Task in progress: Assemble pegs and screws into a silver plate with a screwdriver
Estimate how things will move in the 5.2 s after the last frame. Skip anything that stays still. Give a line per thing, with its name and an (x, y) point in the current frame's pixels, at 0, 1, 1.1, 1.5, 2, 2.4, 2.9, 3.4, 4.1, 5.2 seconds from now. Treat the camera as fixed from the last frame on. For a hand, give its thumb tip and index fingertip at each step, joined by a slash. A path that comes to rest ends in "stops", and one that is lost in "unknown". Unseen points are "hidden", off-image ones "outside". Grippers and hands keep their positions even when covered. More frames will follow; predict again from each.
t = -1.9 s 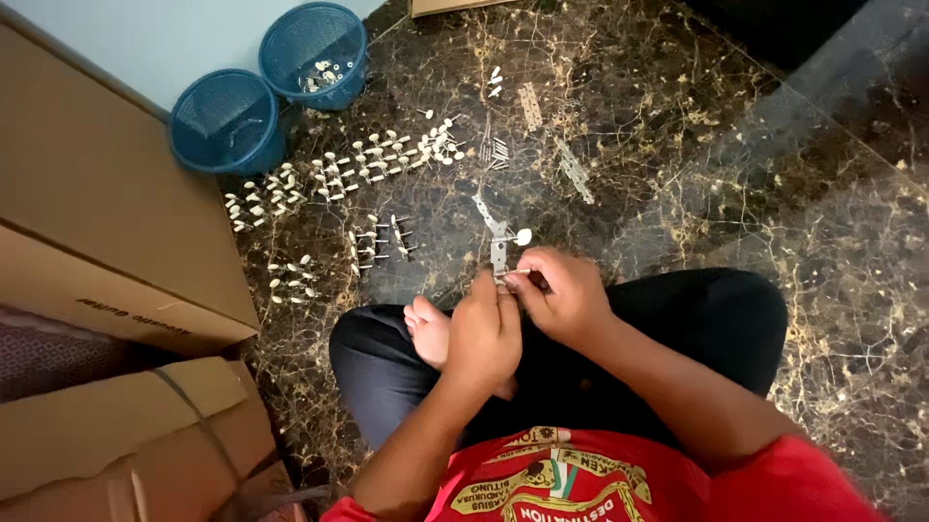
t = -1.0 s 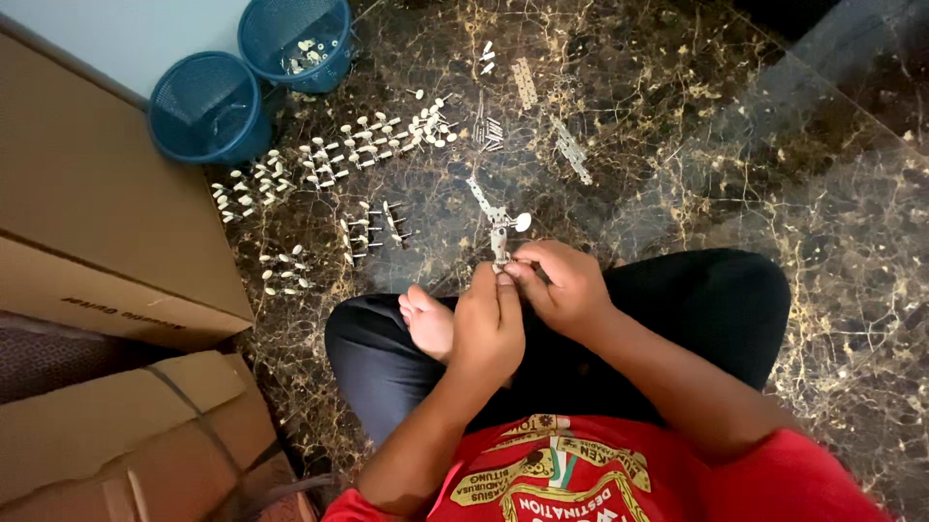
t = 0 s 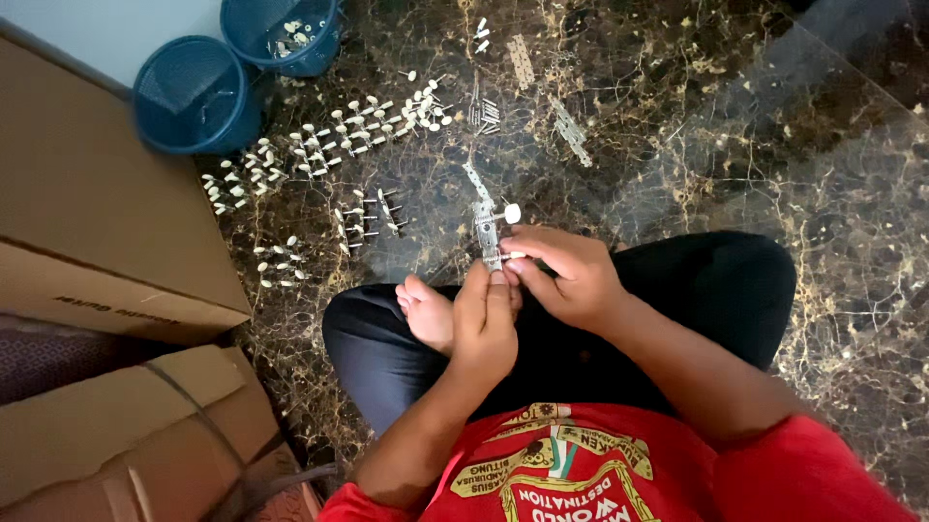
silver tuner plate: (489, 242) (493, 257) (492, 256) (488, 250) (487, 248) (459, 240) (469, 245) (482, 246) (484, 248) (497, 253)
white-headed tuning peg: (511, 255) (500, 272) (499, 271) (496, 264) (496, 262) (477, 243) (485, 252) (492, 250) (492, 247) hidden
left hand: (493, 276)/(515, 290) (468, 272)/(426, 283) (489, 277)/(500, 301) (484, 276)/(489, 299) (484, 275)/(493, 297) (466, 259)/(484, 273) (472, 267)/(489, 270) (486, 261)/(488, 273) (486, 261)/(488, 273) (501, 271)/(494, 281)
right hand: (515, 260)/(506, 242) (508, 275)/(508, 266) (510, 273)/(508, 264) (501, 268)/(499, 258) (502, 266)/(500, 255) (505, 256)/(507, 247) (521, 221)/(519, 221) (496, 264)/(514, 267) (503, 268)/(510, 263) (503, 267)/(501, 236)

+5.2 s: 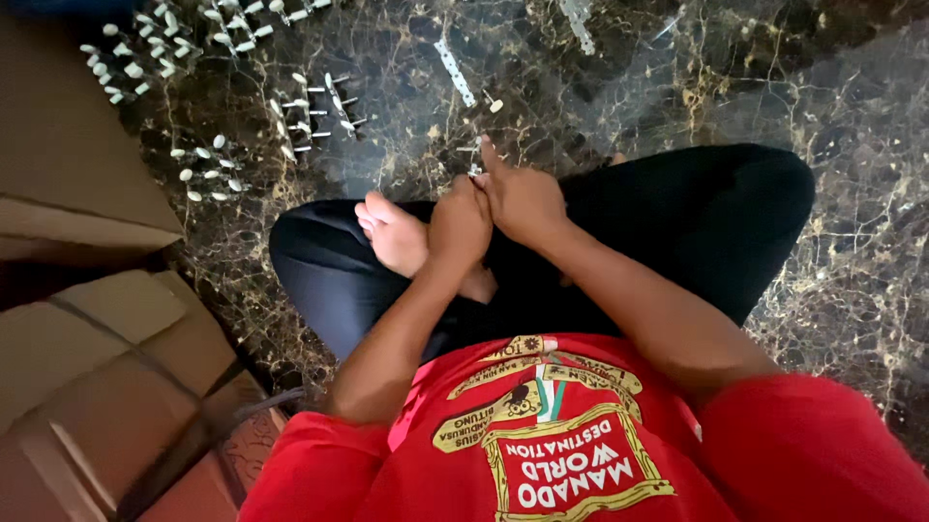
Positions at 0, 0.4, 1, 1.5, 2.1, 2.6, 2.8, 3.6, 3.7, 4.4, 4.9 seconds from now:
right hand: (485, 183)/(482, 143) (481, 177)/(476, 138) (473, 182)/(467, 136) (475, 178)/(475, 131) (480, 185)/(492, 125) (484, 186)/(484, 127) (479, 192)/(474, 138) (476, 189)/(481, 130) (481, 192)/(480, 130) (481, 195)/(479, 140) (476, 187)/(474, 133)

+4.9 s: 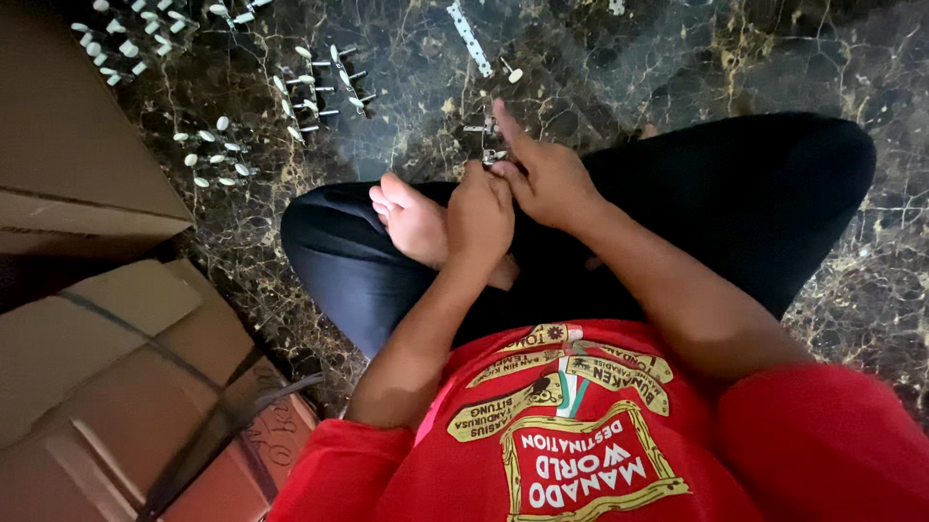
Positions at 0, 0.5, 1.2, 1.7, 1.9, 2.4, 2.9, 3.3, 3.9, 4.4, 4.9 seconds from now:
silver tuner plate: (486, 148) (487, 153) (485, 141) (480, 145) (476, 145) (366, 56) (397, 40) (396, 32) (397, 19) (402, 28) (390, 38)
white-headed tuning peg: (496, 154) (499, 161) (501, 154) (492, 157) (490, 154) (387, 45) (400, 16) (403, 11) (401, 2) outside (392, 5)
left hand: (494, 176)/(490, 183) (493, 180)/(488, 191) (479, 165)/(490, 187) (481, 175)/(489, 189) (479, 175)/(485, 191) (374, 75)/(406, 90) (404, 41)/(415, 49) (399, 42)/(411, 44) (399, 38)/(412, 32) (397, 45)/(408, 40) (391, 52)/(397, 51)
right hand: (498, 166)/(497, 105) (496, 173)/(493, 116) (504, 160)/(501, 107) (496, 168)/(489, 116) (497, 164)/(487, 112) (486, 138)/(489, 119) (476, 97)/(487, 98) outside outside (422, 18)/(417, 0) (412, 16)/(417, 22)

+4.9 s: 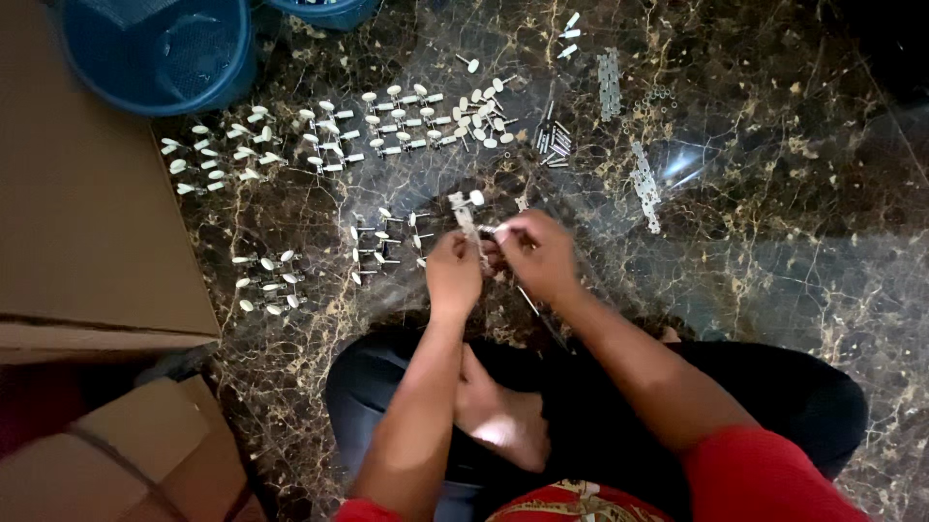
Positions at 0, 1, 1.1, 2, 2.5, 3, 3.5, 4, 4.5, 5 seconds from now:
silver tuner plate: (469, 228) (461, 211) (461, 211) (420, 216) (345, 229) (336, 236) (422, 225) (497, 245) (505, 249) (499, 252)
white-headed tuning peg: (495, 231) (478, 150) (477, 151) (486, 167) stops
white-headed tuning peg: hidden hidden hidden (554, 221) (538, 237) (521, 252) (506, 267) (519, 260) (522, 267) (523, 283)
left hand: (469, 242)/(470, 236) (451, 229)/(459, 219) (453, 237)/(470, 230) (431, 239)/(449, 230) (362, 252)/(373, 241) (356, 257)/(365, 246) (430, 251)/(450, 249) (497, 267)/(516, 276) (504, 270)/(528, 285) (503, 274)/(521, 284)
right hand: (502, 229)/(504, 232) (477, 150)/(490, 145) (478, 150)/(490, 141) (580, 204)/(564, 212) (508, 261)/(499, 258) (433, 332)/(422, 332) (503, 264)/(503, 257) (506, 267)/(520, 250) (515, 272)/(524, 258) (521, 282)/(526, 274)

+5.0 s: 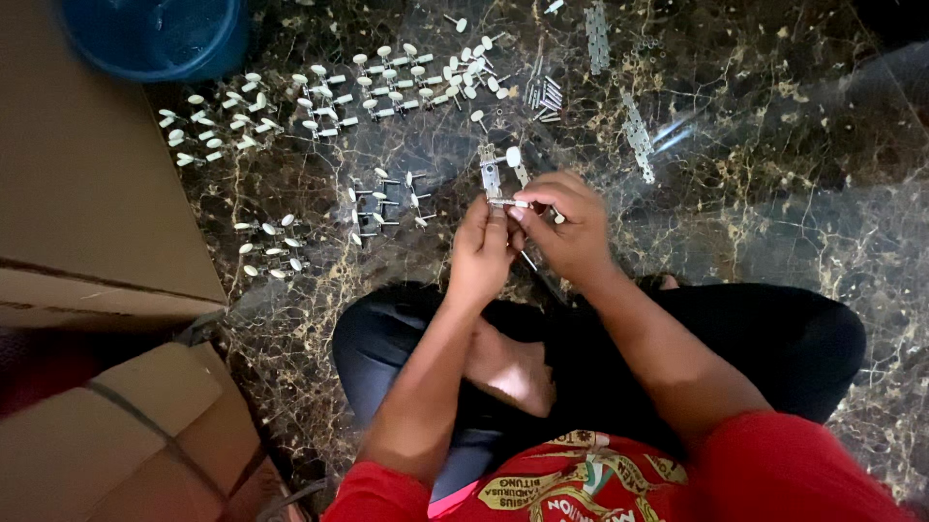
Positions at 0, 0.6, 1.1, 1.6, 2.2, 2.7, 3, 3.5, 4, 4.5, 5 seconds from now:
silver tuner plate: (492, 186) (495, 186) (501, 187) (509, 191) (523, 207) (497, 197) (498, 201) (516, 212) (528, 228) (532, 221) (461, 191)
white-headed tuning peg: (515, 203) (517, 202) (522, 204) (524, 210) (539, 218) (518, 205) (520, 212) (534, 219) (550, 232) (546, 231) (480, 203)
black-handled screwdriver: (543, 281) (543, 281) (543, 281) (543, 281) (543, 281) (543, 281) (527, 271) (544, 239) (546, 251) (541, 245) (529, 263)
left hand: (498, 207)/(516, 216) (495, 213)/(516, 222) (492, 217)/(509, 230) (507, 226)/(510, 225) (532, 255)/(512, 248) (500, 220)/(523, 239) (497, 221)/(522, 244) (510, 238)/(520, 231) (540, 256)/(536, 249) (532, 251)/(539, 258) (460, 211)/(480, 240)
right hand: (513, 202)/(518, 194) (507, 206)/(521, 200) (509, 204)/(521, 198) (515, 202)/(544, 159) (530, 233)/(530, 170) (567, 186)/(567, 175) (524, 275)/(533, 276) (551, 246)/(562, 179) (550, 249)/(557, 181) (544, 249)/(546, 193) (530, 263)/(532, 259)

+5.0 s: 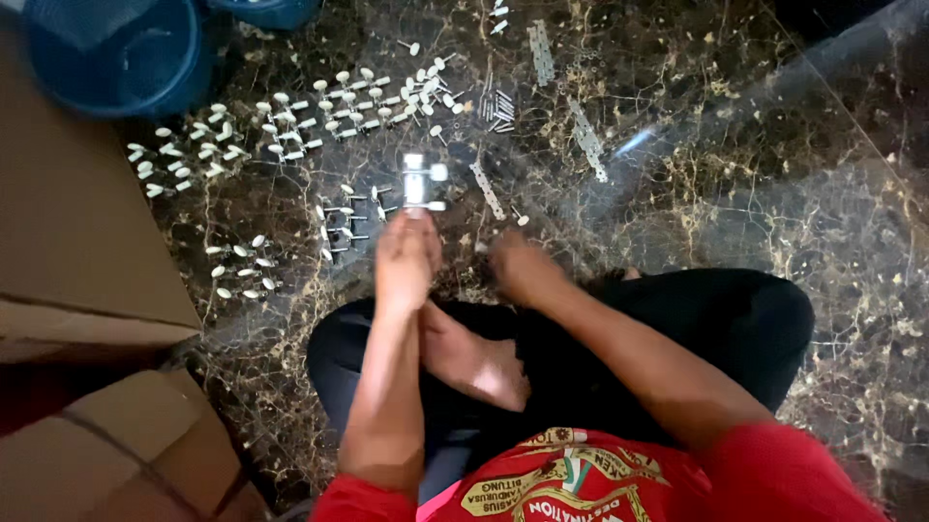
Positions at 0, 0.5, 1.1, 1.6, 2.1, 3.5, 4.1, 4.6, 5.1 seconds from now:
silver tuner plate: (415, 196) (390, 192) (395, 199) (449, 197) (439, 191) (451, 187) (426, 192) (424, 180) (444, 178)
white-headed tuning peg: (434, 206) (404, 188) (405, 190) (464, 200) (454, 193) (466, 193) (441, 195) (441, 183) hidden
left hand: (416, 215)/(437, 240) (396, 203)/(414, 204) (400, 207)/(415, 202) (451, 211)/(455, 212) (443, 205)/(443, 207) (455, 205)/(465, 189) (425, 208)/(430, 194) (427, 199)/(429, 183) (445, 204)/(444, 174)
right hand: (495, 265)/(497, 261) (476, 241)/(479, 238) (504, 101)/(502, 103) (533, 76)/(532, 70) (481, 88)/(494, 100) (469, 194)/(471, 194) (462, 130)/(465, 130) (459, 135)/(464, 139) (452, 194)/(446, 189)

